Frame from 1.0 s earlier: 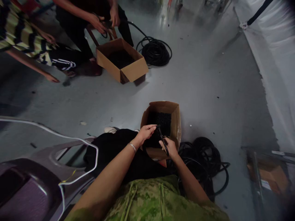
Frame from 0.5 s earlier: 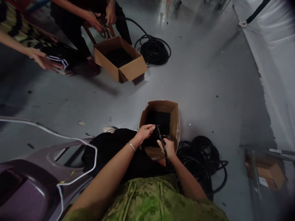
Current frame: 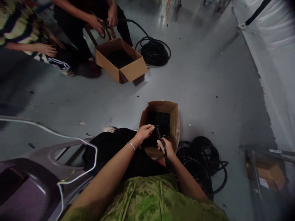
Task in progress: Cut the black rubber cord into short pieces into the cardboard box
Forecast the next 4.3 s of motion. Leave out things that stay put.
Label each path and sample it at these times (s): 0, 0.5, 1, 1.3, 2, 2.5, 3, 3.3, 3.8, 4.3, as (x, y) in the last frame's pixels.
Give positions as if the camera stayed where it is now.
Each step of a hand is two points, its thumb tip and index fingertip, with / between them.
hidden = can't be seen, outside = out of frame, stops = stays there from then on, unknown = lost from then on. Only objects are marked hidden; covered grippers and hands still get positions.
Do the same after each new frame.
right hand: (157, 140)/(158, 144) (157, 140)/(158, 142) (156, 136)/(156, 136) (156, 136)/(158, 140) (155, 140)/(158, 146) (155, 142)/(157, 149) (158, 141)/(160, 143) (158, 141)/(161, 145) (158, 141)/(162, 147) (157, 142)/(159, 147)

